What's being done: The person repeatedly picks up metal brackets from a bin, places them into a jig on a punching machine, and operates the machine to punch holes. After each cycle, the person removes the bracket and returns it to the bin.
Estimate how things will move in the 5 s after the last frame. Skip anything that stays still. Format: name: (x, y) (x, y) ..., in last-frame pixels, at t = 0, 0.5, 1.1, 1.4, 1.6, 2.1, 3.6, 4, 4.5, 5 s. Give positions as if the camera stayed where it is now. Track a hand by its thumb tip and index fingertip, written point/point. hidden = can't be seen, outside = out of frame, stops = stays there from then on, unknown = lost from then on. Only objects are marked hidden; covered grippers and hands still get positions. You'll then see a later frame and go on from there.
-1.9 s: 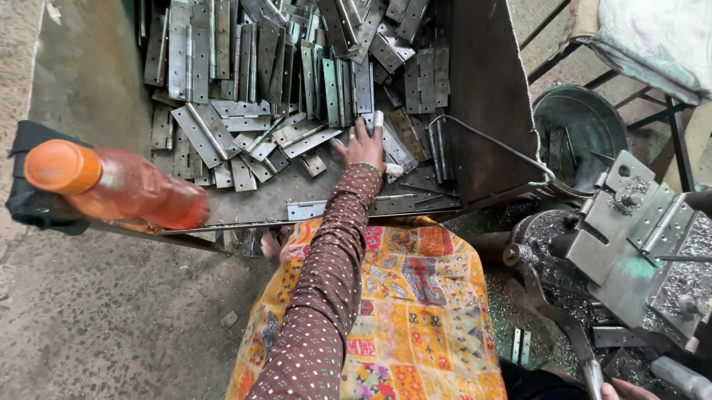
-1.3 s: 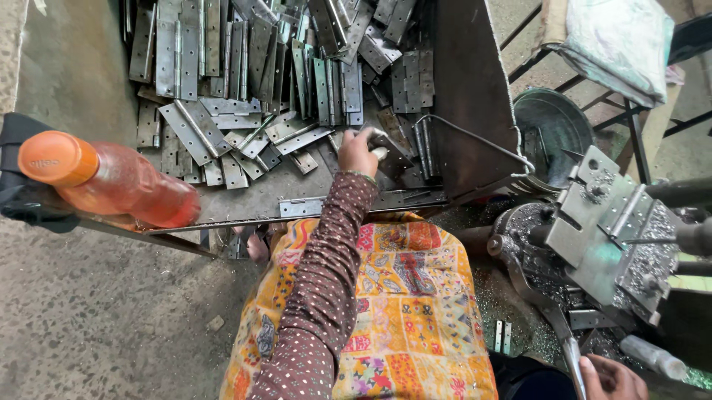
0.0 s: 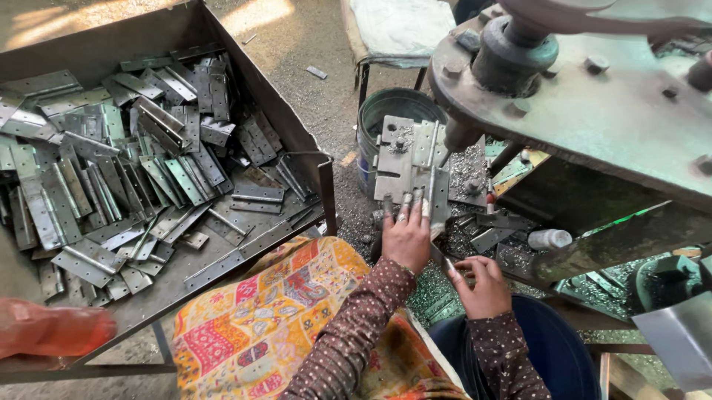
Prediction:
metal machine lever: (441, 259) (445, 258) (440, 282) (445, 269) (440, 290) (445, 277) (448, 268) (449, 267) (448, 265) (438, 288)
steel hinge with holes: (429, 144) (436, 139) (435, 134) (431, 129) hidden hidden hidden hidden hidden hidden
steel hinge with holes: (433, 194) (434, 188) (435, 187) (431, 179) (433, 179) (438, 162) (434, 207) (402, 188) (430, 198) (435, 188)
left hand: (430, 226)/(423, 201) (428, 213)/(424, 207) (429, 218)/(424, 209) (430, 204)/(424, 199) (427, 207)/(423, 201) (433, 197)/(428, 194) (427, 235)/(429, 222) (451, 185)/(439, 184) (432, 221)/(423, 198) (431, 207)/(425, 189)
right hand: (452, 273)/(460, 269) (452, 274)/(462, 267) (436, 307)/(455, 297) (443, 298)/(464, 289) (436, 312)/(452, 305) (440, 302)/(460, 295) (461, 269)/(474, 260) (462, 269)/(473, 262) (460, 271)/(470, 264) (434, 308)/(452, 293)

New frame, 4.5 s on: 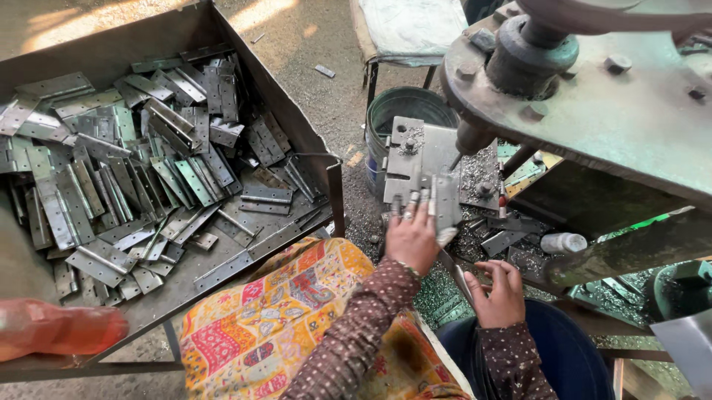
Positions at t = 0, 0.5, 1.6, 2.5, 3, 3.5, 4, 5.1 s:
metal machine lever: (454, 268) (443, 289) (454, 265) (445, 292) (448, 261) (456, 249) (472, 245) (444, 259)
steel hinge with holes: (436, 200) (441, 188) (443, 163) (444, 147) (441, 141) stops
steel hinge with holes: (266, 200) (266, 200) (266, 200) (266, 200) (266, 200) (266, 200) (266, 190) (396, 185)
left hand: (438, 224)/(429, 199) (437, 209)/(431, 190) (437, 203)/(433, 192) (436, 184)/(432, 181) (390, 213)/(390, 195) (261, 189)/(262, 174) (265, 194)/(267, 179) (415, 199)/(393, 173)
right hand: (466, 274)/(477, 267) (439, 310)/(458, 295) (450, 294)/(473, 290) (441, 311)/(460, 296) (469, 272)/(480, 260) (490, 267)/(497, 264) (506, 260)/(513, 262) (463, 275)/(468, 270)

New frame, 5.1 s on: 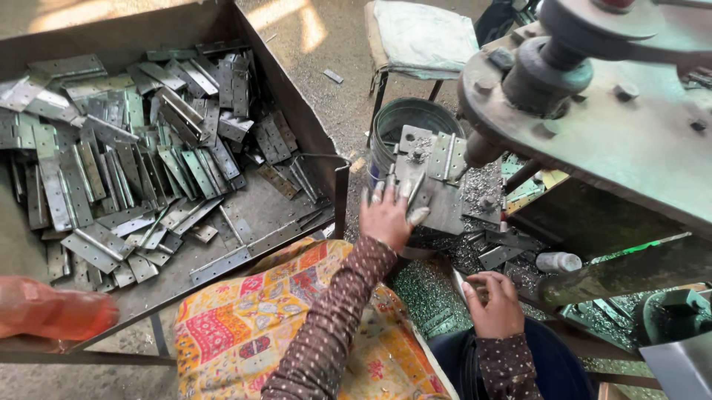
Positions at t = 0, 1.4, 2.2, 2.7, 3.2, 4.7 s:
metal machine lever: (448, 270) (457, 273) (447, 297) (452, 281) (453, 284) (463, 285)
steel hinge with holes: (447, 158) (451, 138) hidden hidden hidden hidden
steel hinge with holes: (409, 191) (446, 184) (451, 169) (445, 162) (451, 159) (418, 194)
left hand: (425, 207)/(404, 180) (447, 210)/(437, 204) (441, 204)/(441, 195) (439, 195)/(439, 189) (438, 193)/(438, 191) (446, 219)/(444, 204)
right hand: (467, 287)/(471, 283) (452, 298)/(473, 296) (441, 316)/(462, 314) (447, 309)/(466, 307) (446, 309)/(466, 309) (490, 278)/(494, 272)

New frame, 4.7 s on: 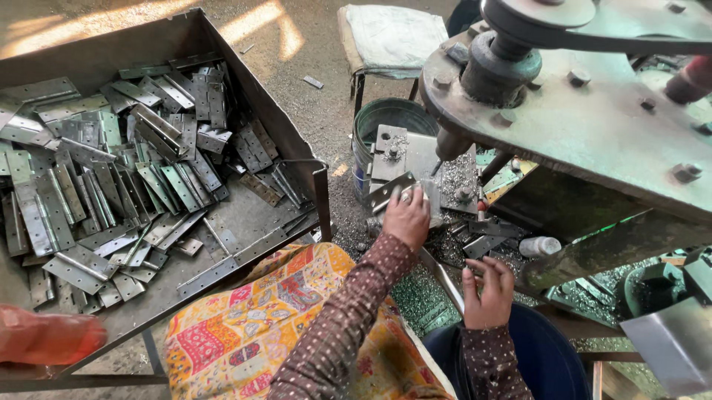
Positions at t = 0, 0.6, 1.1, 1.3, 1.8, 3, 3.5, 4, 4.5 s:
metal machine lever: (442, 278) (444, 278) (431, 289) (431, 291) (435, 287) (438, 275) (440, 277) (433, 288) (431, 290)
steel hinge with holes: (392, 192) (425, 199) (421, 191) (422, 180) (423, 177) (427, 163) (427, 160) (425, 154) (426, 147)
left hand: (422, 215)/(420, 200) (421, 229)/(416, 210) (413, 213)/(410, 202) (410, 207)/(405, 201) (417, 207)/(412, 199) (423, 194)/(419, 192) (417, 205)/(413, 204) (419, 190)/(415, 186) (416, 183)/(417, 176)
right hand: (467, 269)/(470, 263) (460, 271)/(465, 265) (425, 303)/(445, 289) (424, 317)/(441, 307) (432, 306)/(450, 303) (432, 300)/(454, 297) (430, 300)/(453, 293) (426, 312)/(445, 309) (428, 309)/(448, 298)

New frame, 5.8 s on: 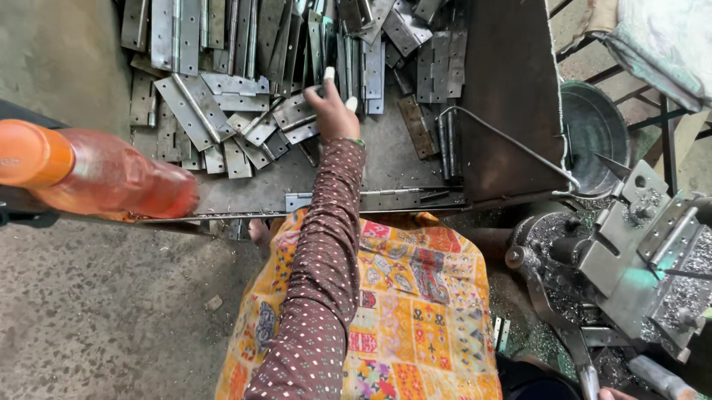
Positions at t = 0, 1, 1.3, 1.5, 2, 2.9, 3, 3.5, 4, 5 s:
metal machine lever: hidden (582, 395) (589, 397) (585, 392) (516, 368) (549, 369) (540, 373) (550, 366) (526, 373) outside
steel hinge with holes: (298, 113) (672, 378) (704, 376) (689, 337) (692, 338) (686, 301) (686, 290) (692, 294) (694, 300) (691, 382)
left hand: (343, 102)/(326, 77) (596, 352)/(607, 324) (617, 370)/(626, 343) (618, 339)/(614, 324) (620, 346)/(615, 326) (622, 318)/(614, 303) (621, 311)/(614, 296) (624, 308)/(617, 295) (626, 310)/(620, 297) (611, 373)/(625, 352)

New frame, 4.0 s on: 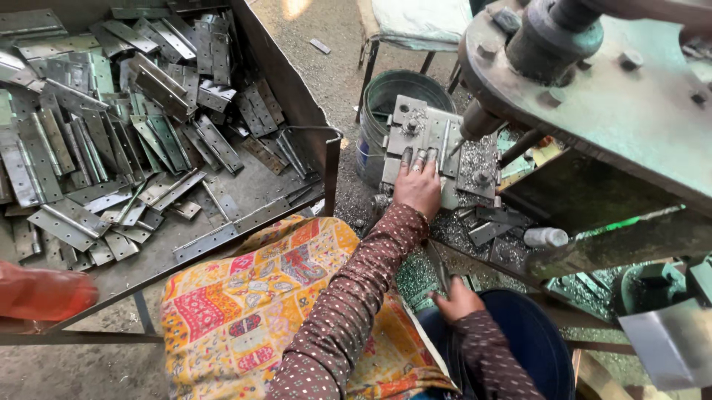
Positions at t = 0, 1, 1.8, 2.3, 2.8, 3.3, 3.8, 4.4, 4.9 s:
metal machine lever: (439, 270) (451, 258) (449, 256) (443, 254) (433, 275) (433, 275) (440, 263) (445, 256) (446, 269)
steel hinge with holes: (445, 146) (442, 191) (428, 166) (440, 175) (437, 174) (439, 162) (443, 148) (443, 135) (449, 133)
left hand: (434, 178)/(431, 173) (431, 220)/(432, 203) (418, 172)/(412, 153) (436, 207)/(430, 188) (435, 201)/(427, 188) (434, 186)/(430, 178) (436, 179)/(434, 171) (436, 174)/(434, 168) (433, 187)/(431, 182)
right hand: (432, 286)/(453, 281) (465, 254)/(478, 249) (462, 262)/(472, 258) (454, 269)/(466, 261) (430, 298)/(448, 287) (430, 295)/(445, 289) (436, 287)/(454, 285) (441, 284)/(459, 281) (446, 287)/(467, 276)

